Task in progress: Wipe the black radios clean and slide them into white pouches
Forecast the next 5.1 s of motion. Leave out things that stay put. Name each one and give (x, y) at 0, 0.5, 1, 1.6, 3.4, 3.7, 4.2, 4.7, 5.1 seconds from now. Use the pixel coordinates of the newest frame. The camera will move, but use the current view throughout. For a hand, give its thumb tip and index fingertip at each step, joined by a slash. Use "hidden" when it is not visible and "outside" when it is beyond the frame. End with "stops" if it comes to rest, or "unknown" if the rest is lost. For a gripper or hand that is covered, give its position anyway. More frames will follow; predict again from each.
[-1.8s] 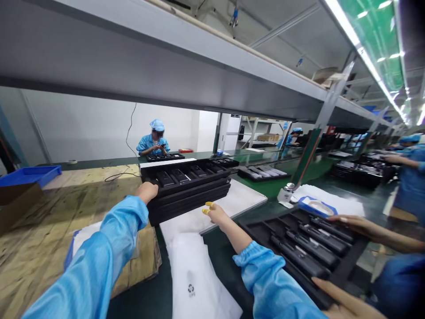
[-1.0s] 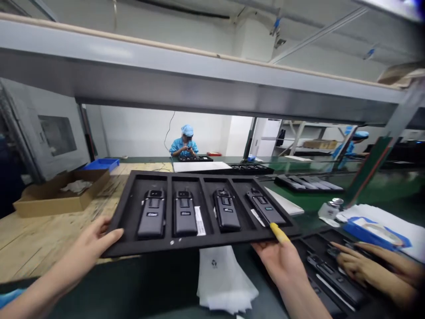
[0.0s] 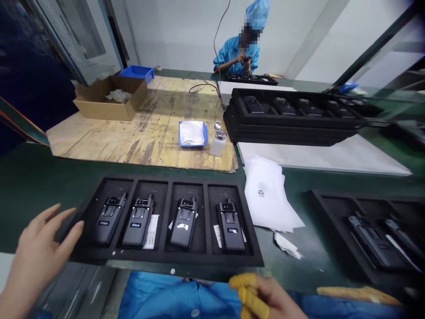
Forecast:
black radio: (183, 222) (183, 222) (187, 210) (181, 211) hidden (188, 204) (186, 210) (192, 209) (192, 203)
black radio: (230, 226) (230, 226) (219, 222) (235, 219) (243, 193) (226, 202) (221, 205) (222, 207) (227, 213)
left hand: (87, 220)/(84, 214) (195, 231)/(181, 209) (190, 224)/(182, 199) (187, 214)/(187, 201) unknown
right hand: (237, 283)/(230, 286) (226, 236)/(238, 228) (215, 235)/(224, 212) (241, 220)/(238, 204) (252, 199)/(246, 177) (222, 213)/(232, 188) (214, 220)/(229, 194) (220, 218)/(230, 196) (232, 203)/(223, 205)

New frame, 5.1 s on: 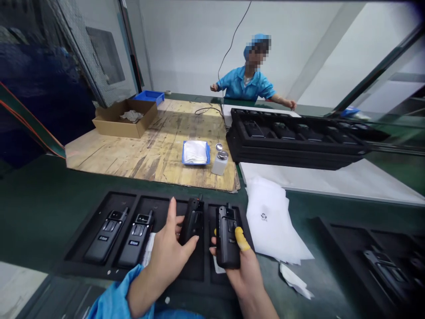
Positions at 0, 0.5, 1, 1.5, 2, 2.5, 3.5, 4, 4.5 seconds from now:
black radio: (107, 236) (107, 236) (107, 236) (107, 236) (107, 236) (112, 232) (97, 231) (101, 240) (98, 241)
black radio: (136, 238) (136, 238) (136, 238) (136, 238) (136, 238) (136, 238) (130, 242) (128, 245) (141, 237)
black radio: (193, 223) (195, 224) (190, 222) (188, 213) stops
black radio: (228, 237) (227, 241) (226, 233) (232, 220) (223, 219) (224, 223) stops
left hand: (197, 240)/(171, 199) (196, 239)/(180, 207) (179, 233)/(177, 218) (192, 220)/(184, 206) (177, 222)/(177, 205) (120, 237)/(112, 222) (97, 233)/(90, 216) (99, 240)/(108, 227) (98, 242)/(106, 229)
right hand: (233, 227)/(224, 228) (234, 228)/(223, 233) (231, 238)/(228, 219) (234, 220)/(239, 202) (233, 222)/(231, 206) (185, 255)/(185, 232) (114, 269)/(145, 224) (113, 272)/(144, 223) unknown

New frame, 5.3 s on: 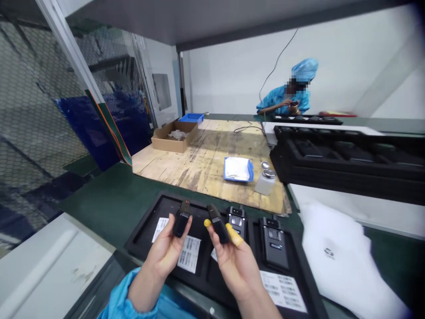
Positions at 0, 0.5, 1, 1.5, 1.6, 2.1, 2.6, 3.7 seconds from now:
black radio: (181, 220) (186, 227) (190, 237) (194, 230) (192, 228) (191, 224) (198, 221) (199, 223)
black radio: (218, 224) (221, 233) (224, 240) (227, 234) (229, 230) (226, 232) (230, 244) (238, 245)
left hand: (172, 218)/(182, 212) (182, 223)/(189, 212) (185, 238)/(193, 224) (187, 232)/(193, 216) (186, 229)/(189, 215) (194, 230)/(171, 198) (197, 233)/(178, 203) (195, 228)/(185, 206)
right hand: (224, 227)/(219, 221) (227, 237)/(225, 221) (227, 247)/(234, 224) (224, 243)/(239, 221) (220, 244)/(240, 221) (221, 242)/(232, 224) (234, 250)/(231, 231) (243, 249)/(235, 239)

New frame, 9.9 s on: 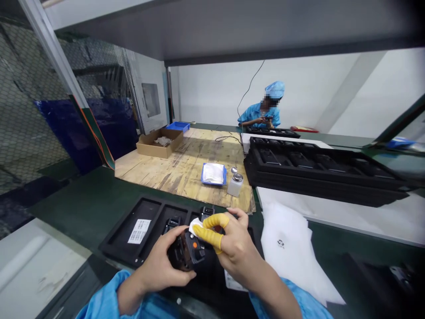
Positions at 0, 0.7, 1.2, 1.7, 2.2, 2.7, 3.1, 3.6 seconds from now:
black radio: (188, 251) (183, 258) (181, 239) (180, 227) (181, 234) (185, 241) (188, 241) (186, 220)
small white wiping cloth: (195, 226) (193, 237) (229, 194) (237, 174) (207, 199) (193, 225) (199, 226) (216, 216)
left hand: (188, 270)/(188, 227) (182, 279)/(188, 236) (182, 259)/(184, 229) (183, 252)/(182, 227) (184, 265)/(187, 230) (185, 271)/(188, 233) (184, 270)/(191, 236) (196, 249)/(191, 220)
right hand: (219, 236)/(190, 229) (219, 240)/(190, 238) (245, 197)/(229, 189) (245, 176)/(239, 178) (222, 201)/(209, 196) (203, 230)/(190, 228) (212, 230)/(199, 231) (232, 224)/(217, 217)

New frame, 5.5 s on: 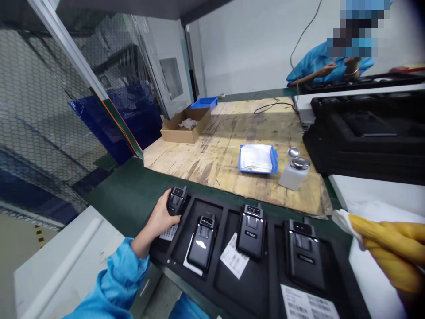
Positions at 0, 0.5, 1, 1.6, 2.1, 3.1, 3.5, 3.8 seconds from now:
black radio: (176, 201) (186, 200) (183, 202) stops
black radio: (202, 242) (202, 242) (218, 238) (302, 270) hidden (294, 301) (292, 297) (305, 303)
small white wiping cloth: hidden hidden hidden (293, 225) (264, 241) (278, 237) (284, 235) (249, 252)
left hand: (176, 217)/(171, 190) (189, 218)/(185, 193) (207, 236)/(194, 206) (239, 252)/(239, 222) (241, 266)/(254, 241) (239, 262)/(244, 241) (239, 259)/(243, 237) (244, 266)/(248, 241)

